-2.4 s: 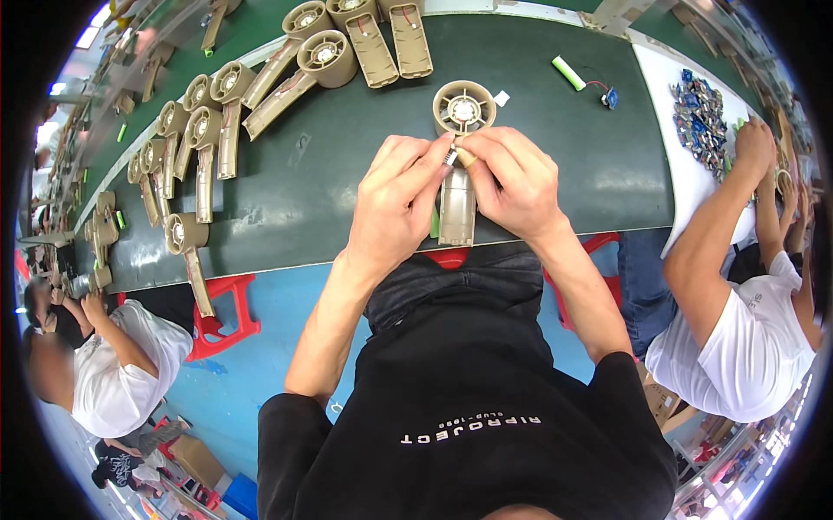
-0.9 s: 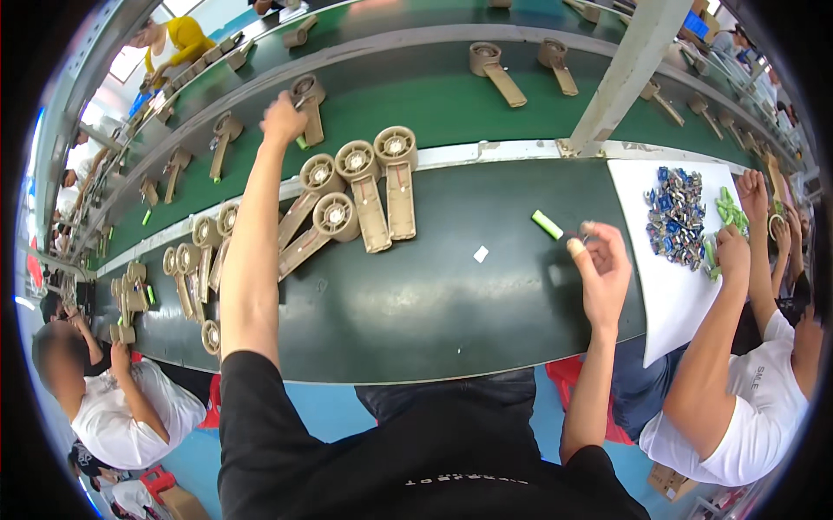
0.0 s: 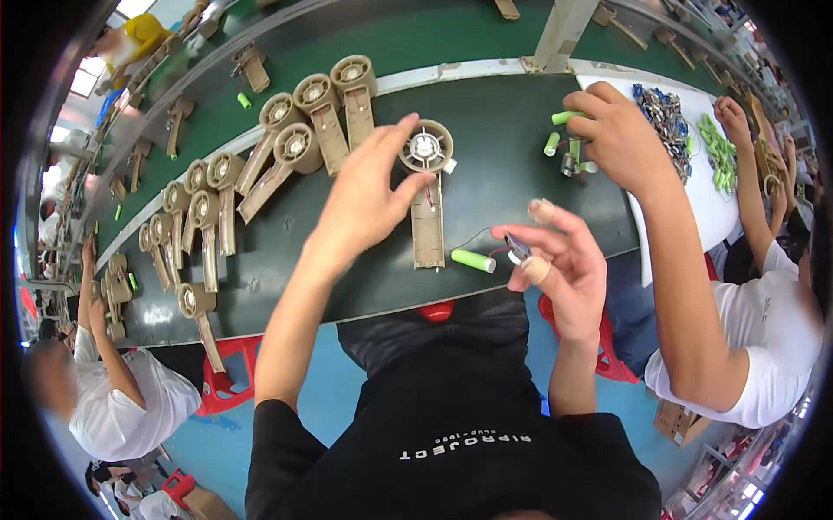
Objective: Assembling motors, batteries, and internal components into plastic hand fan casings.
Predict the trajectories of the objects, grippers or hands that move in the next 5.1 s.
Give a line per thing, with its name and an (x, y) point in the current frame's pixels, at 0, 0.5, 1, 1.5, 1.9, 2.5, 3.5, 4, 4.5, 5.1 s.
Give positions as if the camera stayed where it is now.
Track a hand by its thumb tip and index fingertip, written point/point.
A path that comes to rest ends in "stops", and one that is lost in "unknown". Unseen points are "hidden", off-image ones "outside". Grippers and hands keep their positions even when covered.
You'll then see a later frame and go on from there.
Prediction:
tan plastic fan casing: (427, 185) (413, 203) (419, 183) (420, 195) (419, 202) (419, 215) stops
green battery with circuit board: (487, 257) (389, 282) (382, 268) (377, 258) (386, 207) (408, 214) (407, 220) (406, 219) (409, 222) (411, 227)
left hand: (425, 172)/(412, 113) (399, 255)/(403, 223) (424, 207)/(416, 203) (397, 187)/(402, 215) (394, 213)/(400, 192) (408, 226)/(413, 194) (410, 230)/(407, 201) (408, 229)/(405, 200) (409, 231)/(408, 202) (410, 236)/(412, 206)
right hand: (526, 259)/(532, 199) (473, 240)/(463, 212) (440, 210)/(433, 194) (426, 203)/(417, 192) (425, 208)/(424, 200) (426, 208)/(415, 211) (427, 213)/(425, 206) (426, 212)/(426, 206) (428, 214)/(425, 208) (430, 218)/(422, 212)

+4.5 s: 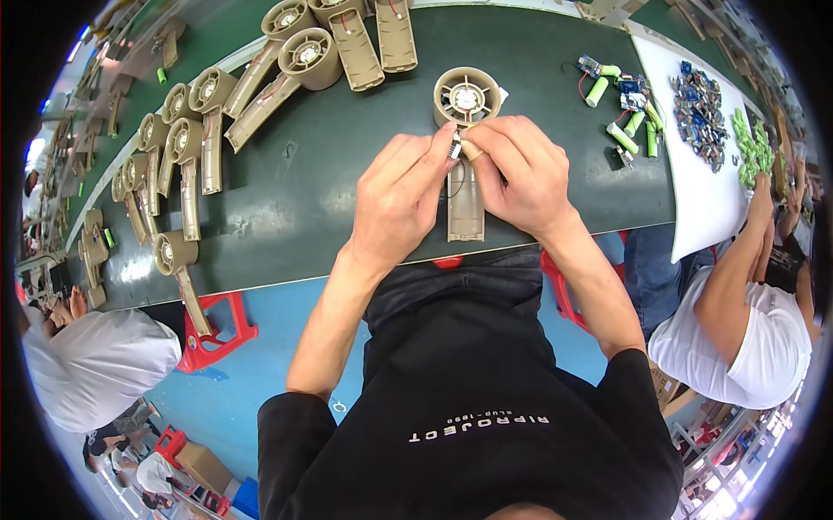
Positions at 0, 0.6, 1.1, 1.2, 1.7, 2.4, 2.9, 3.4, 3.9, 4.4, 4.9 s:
tan plastic fan casing: (466, 146) (467, 146) (466, 148) (470, 147) (401, 42) (257, 7) (209, 7) stops
green battery with circuit board: (454, 151) (453, 157) (452, 157) (455, 159) (372, 147) (238, 72) (192, 51) stops
tan plastic fan casing: hidden hidden hidden hidden outside outside outside (482, 122) (482, 122) (486, 125) (485, 131)
green battery with circuit board: hidden hidden hidden hidden (595, 91) (595, 91) (606, 94) (577, 209) (523, 179) (479, 158) (443, 143)
left hand: (447, 162)/(454, 126) (447, 168)/(457, 132) (446, 170)/(453, 134) (447, 170)/(453, 134) (365, 74)/(352, 29) outside outside (470, 172)/(446, 161) (472, 160)/(468, 153) (461, 139)/(459, 122) (453, 145)/(457, 113)
right hand: (473, 144)/(473, 135) (474, 149)/(470, 140) (472, 148)/(468, 139) (473, 154)/(468, 141) (513, 149)/(516, 106) (644, 98)/(640, 86) (612, 93)/(616, 84) (589, 191)/(589, 163) (540, 137)/(521, 128) (484, 143)/(475, 126) (486, 137)/(488, 128)

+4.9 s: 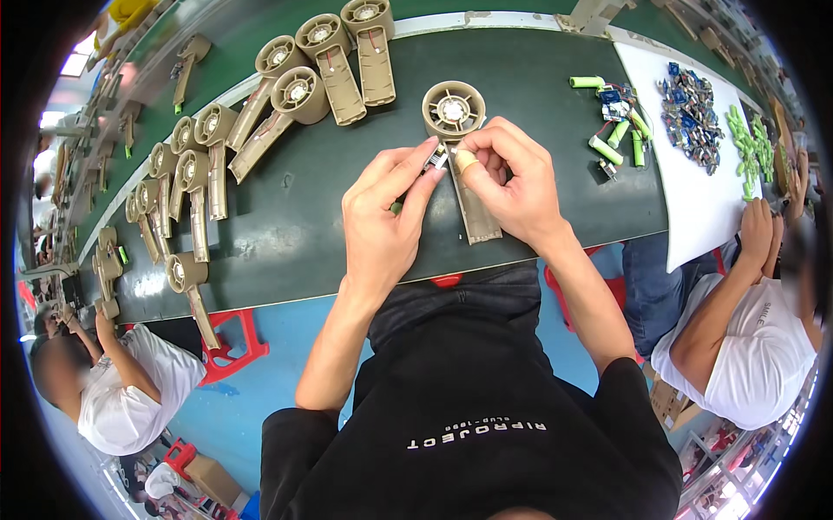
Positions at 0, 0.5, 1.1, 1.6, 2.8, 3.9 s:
tan plastic fan casing: (463, 156) (464, 157) (461, 158) (461, 152) (198, 44) (198, 44)
green battery with circuit board: (427, 169) (446, 163) (442, 163) (432, 188) (180, 81) (180, 81)
tan plastic fan casing: hidden hidden hidden hidden outside (479, 142)
green battery with circuit board: hidden hidden hidden hidden (639, 98) (423, 248)
left hand: (432, 172)/(434, 141) (441, 173)/(444, 140) (441, 174)/(442, 142) (447, 176)/(443, 139) outside (432, 210)/(429, 175)
right hand: (464, 161)/(466, 153) (464, 157)/(465, 150) (465, 158)/(461, 146) (468, 155)/(462, 140) (677, 99)/(670, 87) (522, 162)/(522, 162)

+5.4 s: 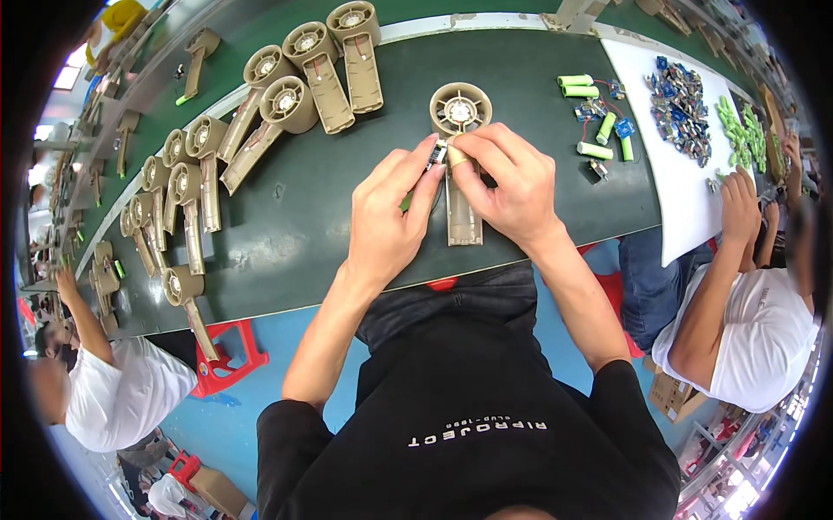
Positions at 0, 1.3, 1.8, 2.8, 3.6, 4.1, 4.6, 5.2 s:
tan plastic fan casing: (462, 156) (334, 28) (149, 84) stops
green battery with circuit board: (419, 185) (293, 26) hidden hidden (191, 93) stops
tan plastic fan casing: outside outside outside (461, 150) (433, 146) (435, 146) (437, 151) (439, 152)
green battery with circuit board: (595, 155) (595, 155) (629, 164) (592, 213) (460, 172) (398, 159) (413, 159) (414, 175)
left hand: (435, 171)/(435, 142) (322, 49)/(311, 20) outside (465, 157)/(469, 85) (423, 172)/(413, 163) (408, 171)/(402, 140) (416, 175)/(413, 144) (413, 175)/(419, 141)
right hand: (459, 153)/(459, 143) (586, 159)/(598, 148) (656, 159)/(654, 138) (632, 165)/(604, 129) (452, 166)/(439, 149) (434, 159)/(433, 148) (434, 158)/(434, 149) (442, 160)/(438, 146)

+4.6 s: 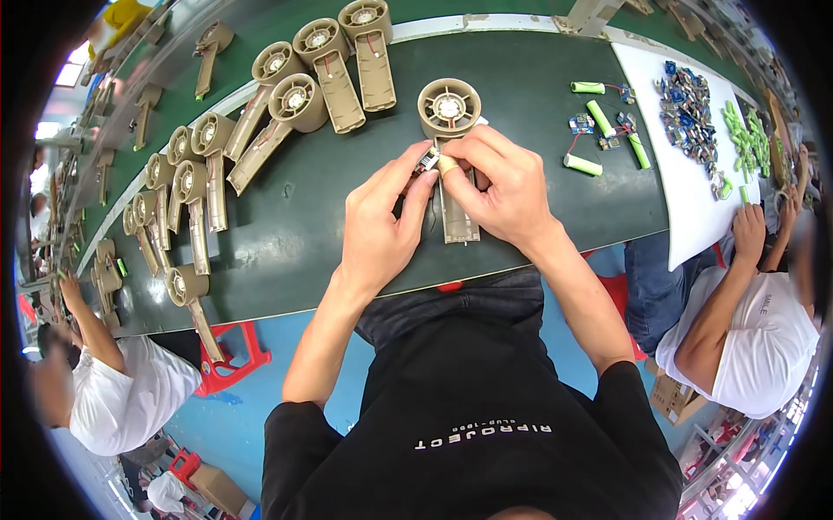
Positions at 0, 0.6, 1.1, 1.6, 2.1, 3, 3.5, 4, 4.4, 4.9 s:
tan plastic fan casing: (453, 153) (454, 154) (449, 157) (455, 146) outside (235, 27) stops
green battery with circuit board: (427, 160) (427, 177) (437, 171) (433, 159) outside (214, 45) stops
tan plastic fan casing: outside outside outside outside outside outside (466, 145) (471, 148) (467, 148) (474, 154)
green battery with circuit board: (583, 157) (583, 157) (583, 157) (583, 157) (577, 159) (580, 160) (552, 229) (397, 190) (426, 175) (432, 162)
left hand: (430, 177)/(427, 146) (427, 176)/(434, 142) (434, 186)/(440, 149) (459, 177)/(428, 128) outside outside (468, 136)/(456, 71) (427, 191)/(430, 154) (447, 168)/(439, 170) (433, 172)/(433, 137)
right hand: (449, 160)/(449, 150) (456, 162)/(454, 148) (459, 166)/(453, 154) (519, 141)/(520, 114) (590, 136)/(584, 111) (611, 161)/(608, 131) (576, 216)/(587, 187) (503, 192)/(498, 172) (473, 171)/(467, 153) (468, 161)/(465, 146)

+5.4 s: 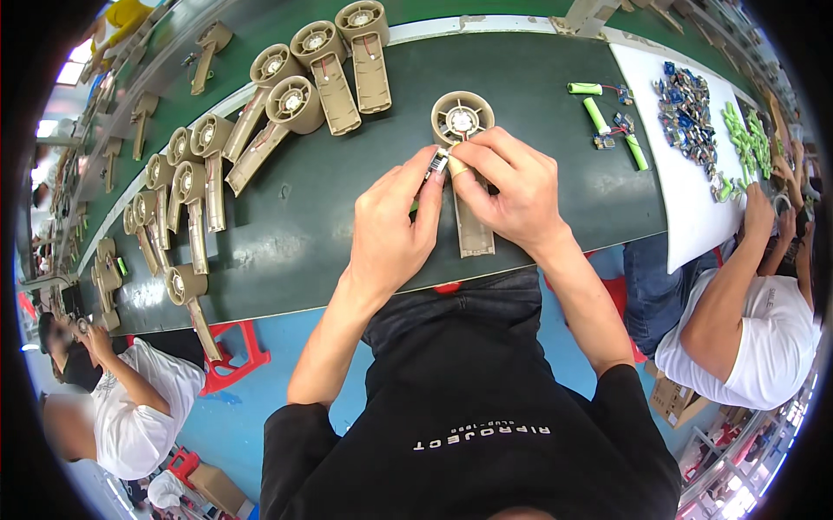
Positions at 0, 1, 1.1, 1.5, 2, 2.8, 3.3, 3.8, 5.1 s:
tan plastic fan casing: (467, 164) (465, 158) (461, 154) (265, 1) (252, 19) stops
green battery with circuit board: (432, 172) (443, 163) (438, 160) (238, 44) (231, 61) stops
tan plastic fan casing: outside outside outside outside outside (466, 139) (462, 137) (463, 138) (459, 150)
green battery with circuit board: (592, 90) (592, 90) (592, 90) (592, 90) (595, 94) (526, 229) (467, 187) (424, 160) (439, 177)
left hand: (436, 177)/(435, 149) (451, 190)/(444, 149) (442, 182)/(434, 144) (256, 12)/(247, 2) outside (478, 136)/(487, 76) (455, 168)/(448, 155) (426, 155)/(435, 133) (442, 168)/(450, 137)
right hand: (459, 164)/(459, 154) (468, 160)/(465, 144) (486, 149)/(486, 128) (639, 101)/(640, 93) (626, 102)/(636, 89) (541, 227)/(550, 190) (496, 164)/(487, 146) (462, 152)/(461, 142) (467, 149)/(465, 139)

